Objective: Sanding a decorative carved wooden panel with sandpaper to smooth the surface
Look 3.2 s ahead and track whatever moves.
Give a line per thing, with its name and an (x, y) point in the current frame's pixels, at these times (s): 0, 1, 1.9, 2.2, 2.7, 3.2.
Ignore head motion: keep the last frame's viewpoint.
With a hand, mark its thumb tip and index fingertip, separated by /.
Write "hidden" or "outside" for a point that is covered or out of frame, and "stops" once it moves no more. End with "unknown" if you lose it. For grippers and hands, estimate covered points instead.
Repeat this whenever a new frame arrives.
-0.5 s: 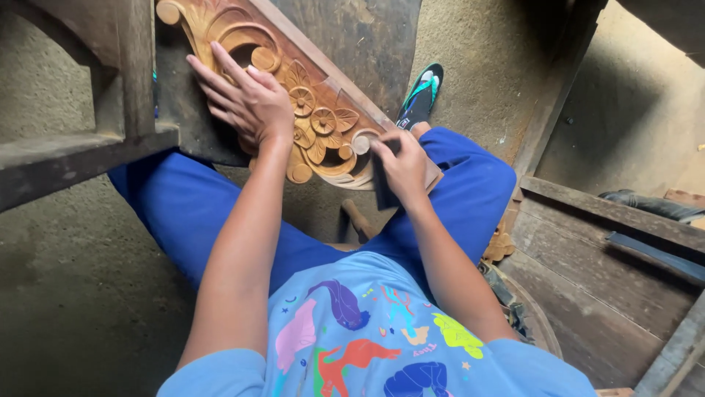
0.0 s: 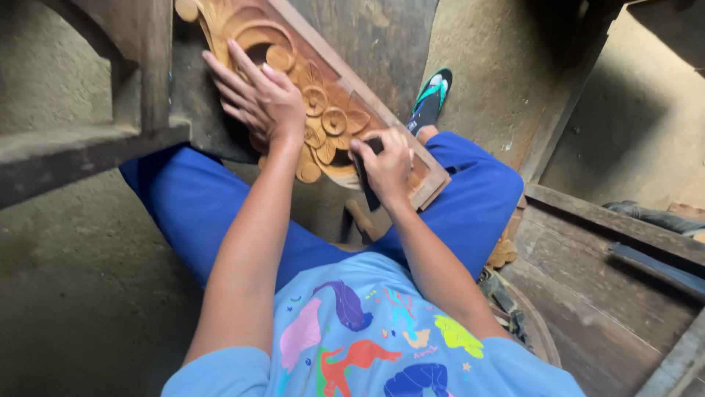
dark sandpaper sheet: (367, 176) (374, 173) (410, 187) (390, 166) (425, 160) (418, 192)
left hand: (264, 68)/(227, 44) (266, 65)/(231, 43) (296, 70)/(275, 39) (293, 69)/(272, 38) (278, 116)/(222, 101) (271, 166)/(234, 168)
right hand: (354, 143)/(363, 144) (349, 150)/(368, 147) (405, 152)/(408, 150) (378, 142)/(375, 132) (411, 126)/(412, 118) (411, 163)/(414, 157)

